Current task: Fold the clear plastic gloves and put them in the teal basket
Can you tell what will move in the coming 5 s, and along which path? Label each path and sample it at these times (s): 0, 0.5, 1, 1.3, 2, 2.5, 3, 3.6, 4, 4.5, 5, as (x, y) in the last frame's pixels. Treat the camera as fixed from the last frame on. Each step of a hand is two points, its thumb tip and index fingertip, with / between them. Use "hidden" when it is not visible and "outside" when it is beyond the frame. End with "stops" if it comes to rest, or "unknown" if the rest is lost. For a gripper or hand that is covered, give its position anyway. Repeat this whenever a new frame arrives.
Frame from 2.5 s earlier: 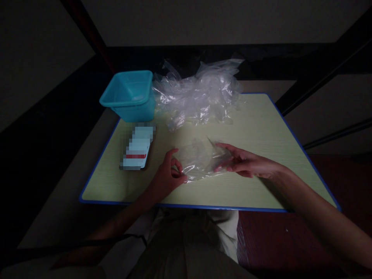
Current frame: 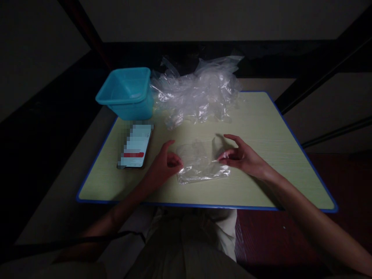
clear plastic glove: (202, 163) (200, 163) (198, 162) (199, 160) (202, 162) (201, 163) (201, 165) (203, 164) (202, 164) (202, 162) (203, 137)
left hand: (184, 166)/(176, 143) (183, 166)/(176, 144) (180, 166)/(177, 144) (204, 210)/(213, 175) (203, 210)/(208, 176) (191, 187)/(195, 166) (192, 190)/(198, 169) (188, 185)/(192, 164) (177, 180)/(177, 160) (187, 181)/(185, 153) (190, 147)/(184, 124)
right hand: (220, 162)/(221, 138) (214, 170)/(211, 141) (213, 173)/(206, 142) (213, 173)/(206, 142) (220, 168)/(219, 141) (217, 170)/(213, 142) (215, 174)/(211, 146) (228, 171)/(233, 144) (228, 171)/(238, 144) (218, 157)/(216, 149) (218, 133)/(215, 128)

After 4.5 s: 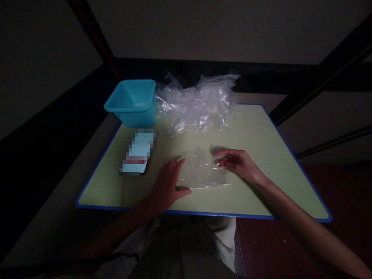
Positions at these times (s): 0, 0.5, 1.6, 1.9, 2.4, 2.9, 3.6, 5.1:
clear plastic glove: (202, 170) (203, 145) (208, 170) (210, 175) stops
left hand: (187, 188)/(186, 160) (190, 154)/(185, 133) (195, 190)/(201, 187) (187, 204)/(194, 184) (188, 184)/(196, 164) (202, 195)/(211, 174) (203, 191)/(211, 174) (179, 194)/(190, 175)
right hand: (218, 165)/(216, 157) (218, 142)/(214, 137) (241, 197)/(237, 194) (246, 223)/(235, 199) (217, 168)/(214, 164) (216, 163)/(216, 161) (235, 194)/(225, 173) (231, 209)/(216, 195)

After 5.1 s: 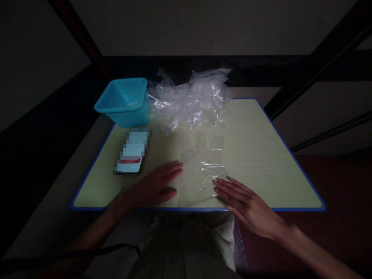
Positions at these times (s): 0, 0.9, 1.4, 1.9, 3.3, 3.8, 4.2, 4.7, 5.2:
clear plastic glove: (205, 170) (205, 163) (206, 157) (207, 152) (205, 152) (201, 150) stops
left hand: (174, 191)/(184, 171) (188, 192)/(203, 171) (193, 170)/(200, 174) (202, 161)/(207, 165) (201, 155)/(199, 161) (184, 150)/(181, 135) (180, 163)/(178, 140) (180, 161)/(180, 139) (180, 162)/(178, 137)
right hand: (225, 203)/(211, 190) (227, 191)/(214, 189) (228, 169)/(225, 181) (230, 137)/(221, 150) (220, 163)/(224, 151) (222, 165)/(215, 163) (220, 166)/(209, 165) (221, 167)/(210, 163) (195, 141)/(194, 140)

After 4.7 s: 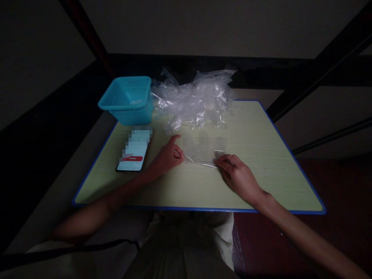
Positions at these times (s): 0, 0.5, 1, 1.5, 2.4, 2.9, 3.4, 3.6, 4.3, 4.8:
left hand: (182, 161)/(182, 139) (182, 162)/(180, 137) (182, 162)/(183, 137) (180, 157)/(181, 135) (188, 182)/(194, 157) (182, 182)/(186, 157) (202, 158)/(201, 143) (201, 159)/(200, 144) (199, 159)/(200, 141) (178, 164)/(187, 161)
right hand: (223, 168)/(213, 163) (197, 141)/(197, 141) (195, 137)/(195, 139) (205, 137)/(200, 135) (214, 197)/(208, 167) (215, 181)/(209, 156) (204, 155)/(201, 142) (203, 156)/(201, 142) (209, 156)/(207, 142) (220, 174)/(217, 174)

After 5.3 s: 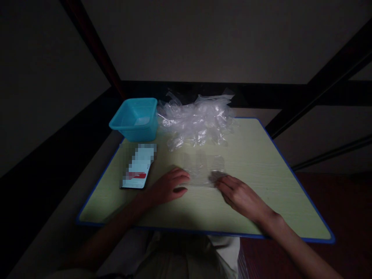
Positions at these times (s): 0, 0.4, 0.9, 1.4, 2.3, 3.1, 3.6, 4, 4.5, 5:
clear plastic glove: (203, 170) (203, 169) (207, 181) (211, 200) (203, 182) (206, 186) (206, 186) (203, 181) stops
left hand: (186, 188)/(191, 183) (185, 184)/(188, 183) (180, 179)/(184, 182) (185, 170)/(178, 170) (182, 157)/(181, 151) (198, 183)/(203, 174) (193, 187)/(200, 175) (210, 205)/(214, 197) (214, 209)/(215, 198) (215, 210)/(214, 198)
right hand: (222, 188)/(212, 188) (222, 184)/(216, 186) (237, 189)/(231, 190) (229, 175)/(230, 180) (219, 174)/(216, 172) (229, 182)/(218, 175) (229, 194)/(220, 175) (231, 201)/(227, 203) (236, 204)/(223, 205) (228, 194)/(213, 189)

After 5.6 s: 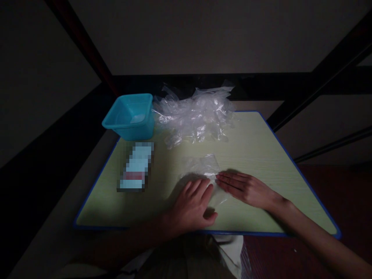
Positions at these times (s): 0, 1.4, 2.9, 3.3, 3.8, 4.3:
clear plastic glove: (203, 176) (202, 172) (201, 166) (202, 165) (201, 166) (205, 166)
left hand: (216, 211)/(213, 188) (187, 189)/(190, 187) (189, 170)/(184, 173) (183, 178)/(180, 166) (180, 178)/(184, 164) (209, 178)/(208, 160)
right hand: (227, 189)/(215, 185) (227, 190)/(218, 184) (214, 161)/(219, 165) (216, 161)/(216, 159) (219, 160)/(217, 153) (208, 174)/(206, 157)

